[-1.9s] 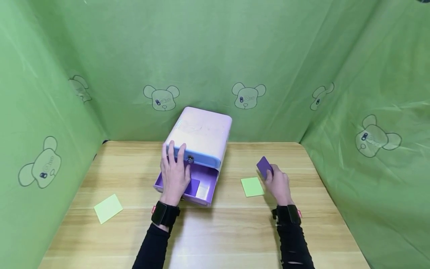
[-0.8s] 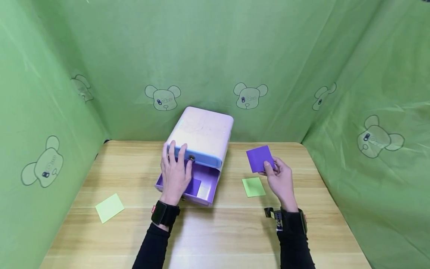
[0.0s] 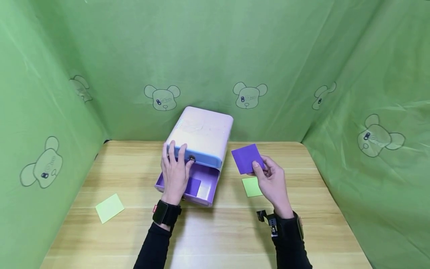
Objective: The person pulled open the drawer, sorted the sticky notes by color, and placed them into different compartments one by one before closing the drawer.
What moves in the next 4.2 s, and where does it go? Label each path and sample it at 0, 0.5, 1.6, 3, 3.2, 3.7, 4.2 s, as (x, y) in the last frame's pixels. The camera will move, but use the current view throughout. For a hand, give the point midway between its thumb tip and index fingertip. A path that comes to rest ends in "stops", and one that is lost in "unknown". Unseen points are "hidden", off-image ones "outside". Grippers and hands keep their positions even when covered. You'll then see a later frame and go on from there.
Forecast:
purple sticky note pad: (247, 159) (238, 163) (210, 178) (200, 189) stops
right hand: (264, 159) (253, 163) (225, 177) (214, 185) stops

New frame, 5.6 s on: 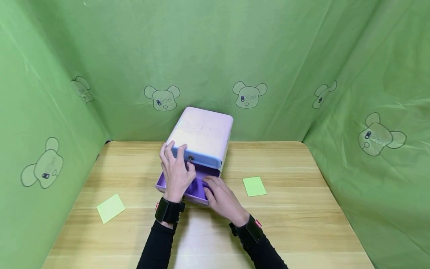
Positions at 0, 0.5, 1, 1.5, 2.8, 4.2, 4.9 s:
dark purple plastic drawer: (190, 187) (190, 187) (190, 187) (190, 187) (190, 186) (192, 184) (196, 174)
right hand: (214, 183) (215, 182) (207, 190) (202, 199) (200, 205) (200, 201) (204, 185)

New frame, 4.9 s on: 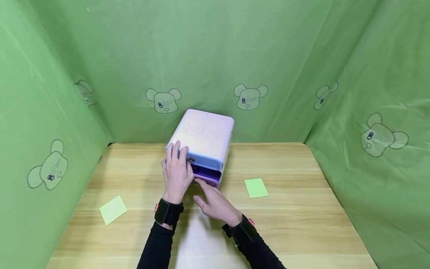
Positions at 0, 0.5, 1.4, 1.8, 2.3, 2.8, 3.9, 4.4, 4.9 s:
right hand: (205, 186) (207, 180) (207, 177) (207, 176) (208, 175) (208, 175) (208, 177) (208, 183) (206, 187)

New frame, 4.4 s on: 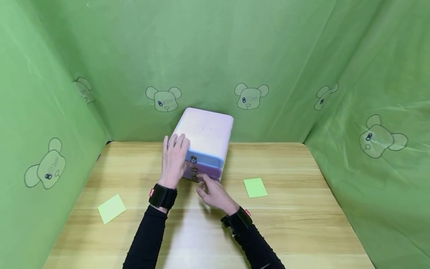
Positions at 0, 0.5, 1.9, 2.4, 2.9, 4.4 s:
right hand: (208, 182) (206, 187) (204, 188) (205, 189) stops

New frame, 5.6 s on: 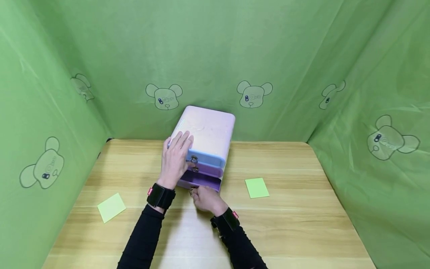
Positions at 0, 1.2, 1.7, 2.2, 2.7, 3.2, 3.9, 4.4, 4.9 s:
light purple plastic drawer: (197, 182) (198, 187) (198, 191) (197, 192) stops
right hand: (204, 198) (206, 208) (205, 216) (202, 221) (201, 221) (202, 209) (229, 189) (247, 185) (260, 183)

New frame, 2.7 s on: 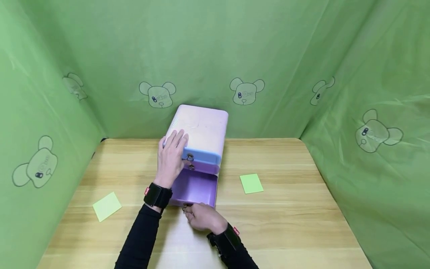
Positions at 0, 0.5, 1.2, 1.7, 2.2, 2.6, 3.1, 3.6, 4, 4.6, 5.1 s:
right hand: (196, 217) (197, 205) (223, 185) (241, 181) (254, 179) (262, 179) (262, 182) stops

